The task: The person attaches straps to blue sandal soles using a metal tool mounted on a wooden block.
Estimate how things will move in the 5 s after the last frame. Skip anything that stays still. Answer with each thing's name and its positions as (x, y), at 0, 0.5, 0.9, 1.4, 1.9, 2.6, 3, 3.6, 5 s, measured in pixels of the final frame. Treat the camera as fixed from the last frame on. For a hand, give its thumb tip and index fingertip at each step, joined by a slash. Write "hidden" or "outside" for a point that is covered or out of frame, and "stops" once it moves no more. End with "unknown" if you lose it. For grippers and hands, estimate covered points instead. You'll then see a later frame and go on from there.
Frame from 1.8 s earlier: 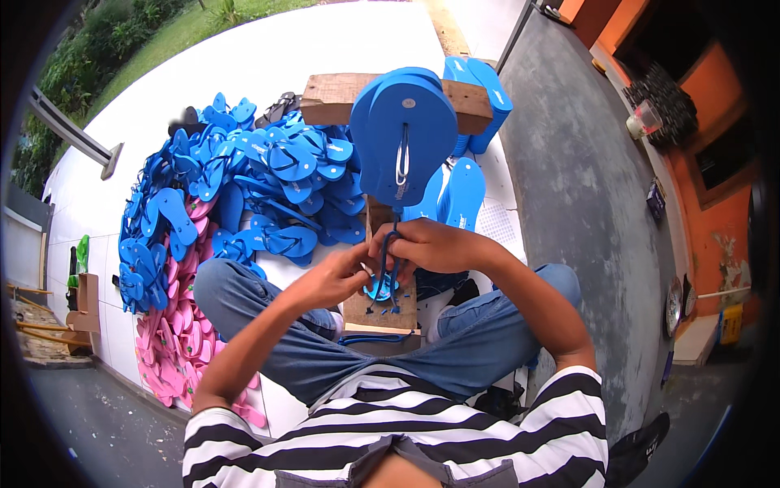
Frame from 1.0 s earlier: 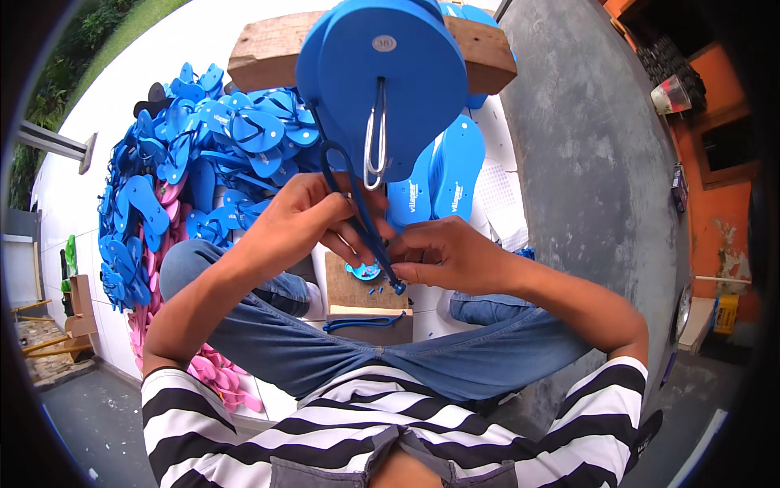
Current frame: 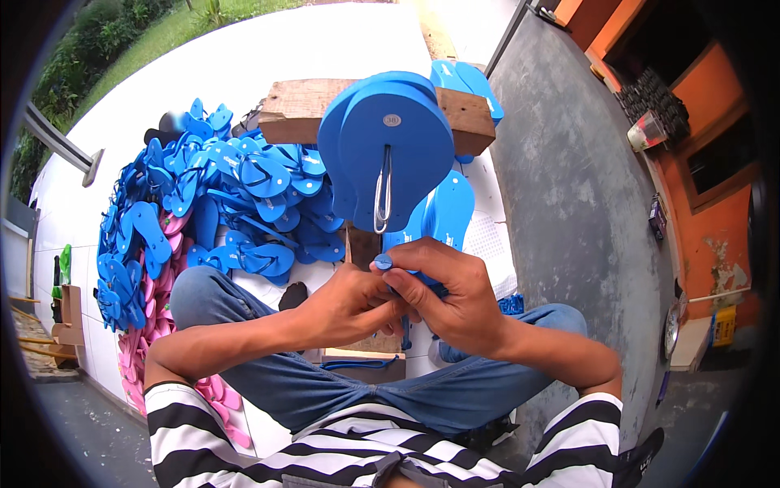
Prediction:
blue sandal sole: (392, 154) (392, 154) (392, 154) (398, 150) (400, 156) (399, 162) (396, 161) (396, 170) (384, 278)
dark blue sandal strap: (388, 265) (403, 222) (389, 228) hidden hidden (398, 235) (388, 241) (401, 229) (356, 342)
left hand: (411, 305)/(408, 306) (309, 191)/(320, 177) (308, 158)/(318, 110) (354, 140)/(366, 90) (388, 140)/(373, 106) (387, 163)/(371, 113) (376, 168)/(361, 115) (376, 167)/(361, 122) (333, 295)/(301, 271)
right hand: (394, 282)/(386, 263) (402, 243)/(405, 232) (393, 245)/(401, 237) (413, 219)/(414, 207) (409, 252)/(410, 242) (410, 248)/(409, 233) (391, 265)/(395, 242) (429, 202)/(469, 152) (409, 286)/(364, 271)

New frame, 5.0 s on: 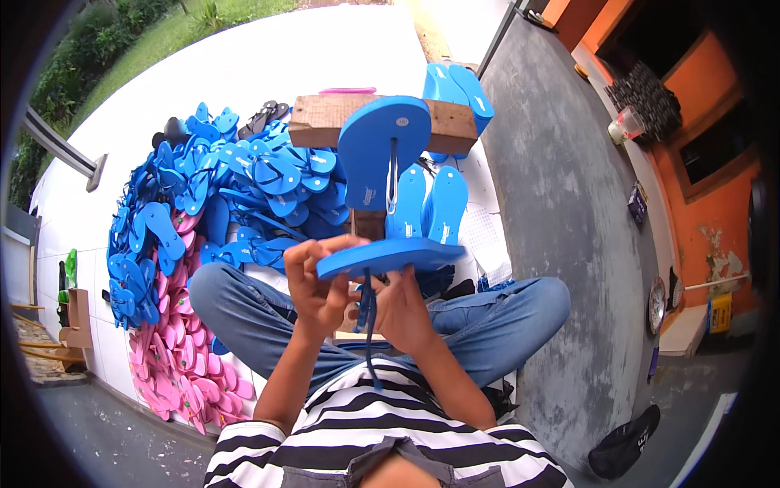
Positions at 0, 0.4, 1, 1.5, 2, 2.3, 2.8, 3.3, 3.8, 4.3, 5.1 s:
blue sandal sole: (390, 256) (402, 255) (410, 158) (410, 151) (410, 151) (410, 151) (410, 151) (413, 146) (422, 152) (420, 169) (402, 213)
dark blue sandal strap: (368, 311) (354, 273) (405, 258) (404, 250) (355, 248) (405, 246) (385, 228) (392, 238) (388, 222) (394, 226) (355, 328)
left hand: (348, 271)/(322, 250) (389, 274)/(366, 229) (382, 163)/(357, 149) (399, 278)/(399, 267) (351, 260)/(341, 251) (391, 254)/(392, 252) (359, 191)/(350, 175) (395, 144)/(398, 103) (406, 155)/(402, 124) (391, 164)/(385, 142) (398, 174)/(405, 188)
right hand: (411, 264)/(372, 253) (394, 268)/(414, 240) (400, 182)/(466, 143) (400, 274)/(406, 264) (437, 260)/(443, 246) (408, 255)/(392, 237) (403, 227)/(403, 219) (403, 218)/(404, 215) (408, 212)/(409, 210) (405, 208)/(402, 207) (401, 189)/(402, 169)

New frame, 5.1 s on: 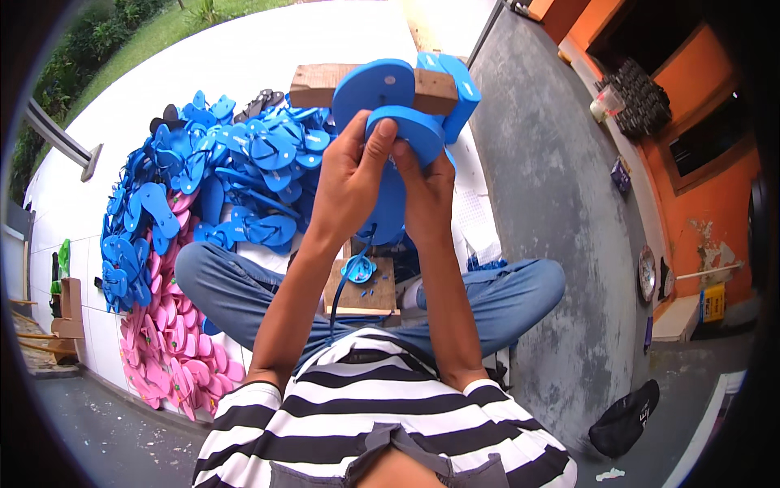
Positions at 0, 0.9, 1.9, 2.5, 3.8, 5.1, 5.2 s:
blue sandal sole: (392, 171) (394, 253) (372, 216) (372, 196) (371, 125) stops
dark blue sandal strap: (347, 274) (345, 316) (354, 252) hidden (382, 193) (377, 176) (378, 176)
left hand: (388, 126)/(395, 144) (384, 241)/(383, 233) (366, 225)/(360, 192) (393, 196)/(354, 155) (402, 221)/(400, 211) (369, 118)/(351, 101) (369, 118)/(351, 102)
right hand: (392, 146)/(392, 131) (382, 249)/(389, 222) (382, 223)/(393, 193) (393, 198)/(410, 185) (406, 188)/(407, 180) (396, 160)/(387, 188) (396, 161)/(387, 189)

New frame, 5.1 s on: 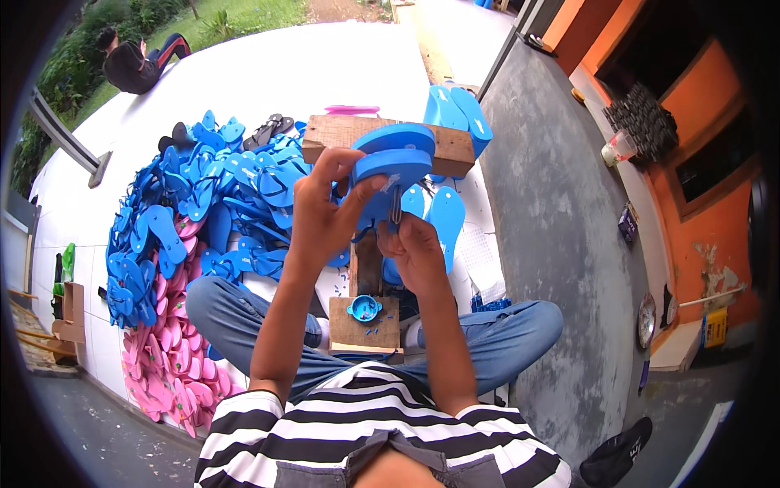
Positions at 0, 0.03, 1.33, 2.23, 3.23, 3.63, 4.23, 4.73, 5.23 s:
blue sandal sole: (388, 181) (388, 181) (382, 190) (394, 340) (439, 232) (424, 214) stops
dark blue sandal strap: (388, 232) (388, 234) (394, 218) (405, 328) (440, 231) (427, 210) stops
left hand: (381, 178)/(364, 159) (382, 179)/(363, 160) (388, 193)/(369, 159) (388, 363)/(373, 343) (391, 337)/(391, 322) (375, 349)/(380, 344) (384, 358)/(391, 349) (393, 361)/(388, 354) (383, 360)/(380, 358)
right hand: (406, 220)/(397, 244) (407, 220)/(397, 245) (415, 185)/(402, 158) (395, 325)/(402, 304) (450, 265)/(444, 268) (440, 264)/(453, 256) (434, 277)/(431, 274) (427, 280)/(422, 279) (422, 282)/(417, 281)

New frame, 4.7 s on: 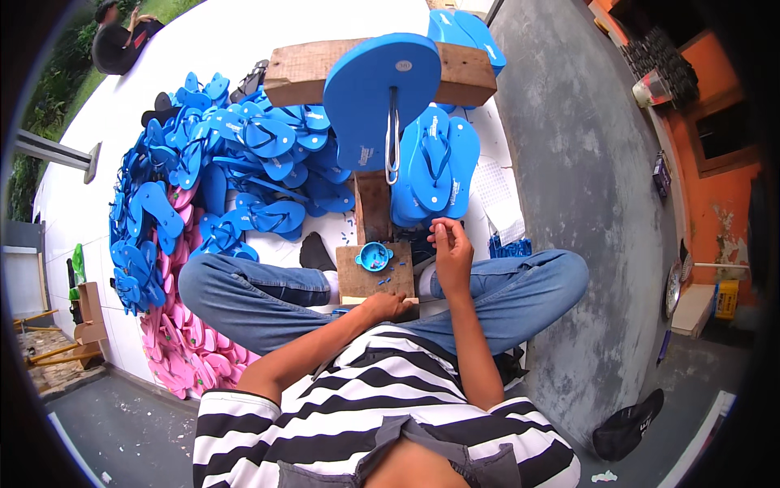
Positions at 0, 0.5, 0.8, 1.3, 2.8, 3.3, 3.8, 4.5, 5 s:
blue sandal sole: (378, 100) (378, 100) (378, 100) (378, 100) (380, 104) (380, 104) (387, 114) (388, 178) (386, 165)
dark blue sandal strap: hidden (346, 311) (346, 308) (376, 245) (404, 164) (404, 164) (415, 151) (400, 171) (389, 187)
left hand: (409, 310)/(403, 302) (398, 309)/(394, 307) (392, 307)/(394, 301) (377, 238)/(383, 233) (380, 51)/(377, 39) (389, 66)/(379, 46) (396, 84)/(390, 67) (371, 163)/(367, 141) (379, 153)/(362, 132)
right hand: (439, 224)/(434, 223) (434, 227)/(429, 226) (435, 226)/(428, 226) (423, 221)/(409, 219) (408, 179)/(414, 164) (408, 171)/(413, 159) (434, 120)/(447, 87) (416, 150)/(405, 135) (420, 136)/(402, 136)

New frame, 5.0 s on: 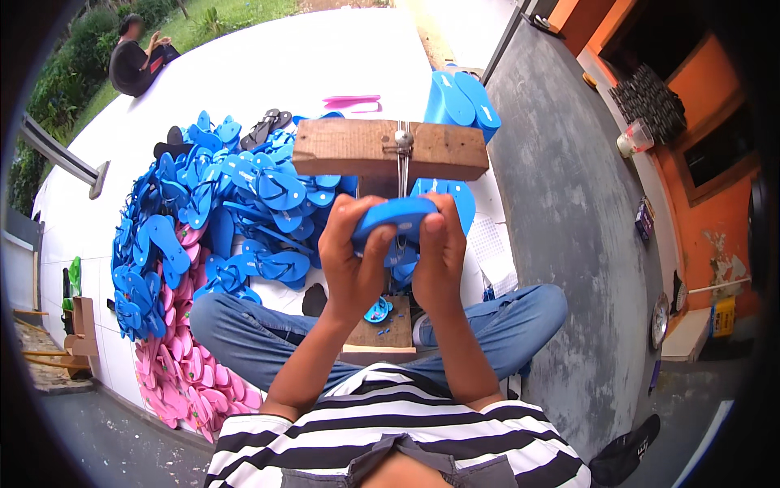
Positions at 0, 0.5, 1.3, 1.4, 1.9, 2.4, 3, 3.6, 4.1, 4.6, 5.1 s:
blue sandal sole: (395, 232) (383, 309) (364, 261) (379, 268) (412, 281) (423, 262) (418, 169) stops
dark blue sandal strap: (400, 254) (392, 370) (374, 313) (370, 323) (377, 330) hidden hidden (390, 266) (371, 270) (403, 269) (408, 270)
left hand: (392, 225)/(378, 206) (387, 306)/(371, 287) (334, 267)/(311, 238) (331, 284)/(314, 253) (392, 295)/(391, 272) (395, 271)/(383, 243) (382, 194)/(369, 190) (381, 291)/(381, 281) (376, 282)/(370, 270) (392, 237)/(389, 229) (409, 149)/(401, 115)
right hand: (427, 214)/(411, 210) (397, 320)/(424, 295) (410, 289)/(357, 293) (429, 279)/(384, 269) (402, 290)/(430, 265) (402, 277)/(437, 235) (410, 197)/(467, 181) (387, 279)/(393, 272) (435, 275)/(430, 261) (428, 256)/(422, 242) (421, 257)/(420, 246)

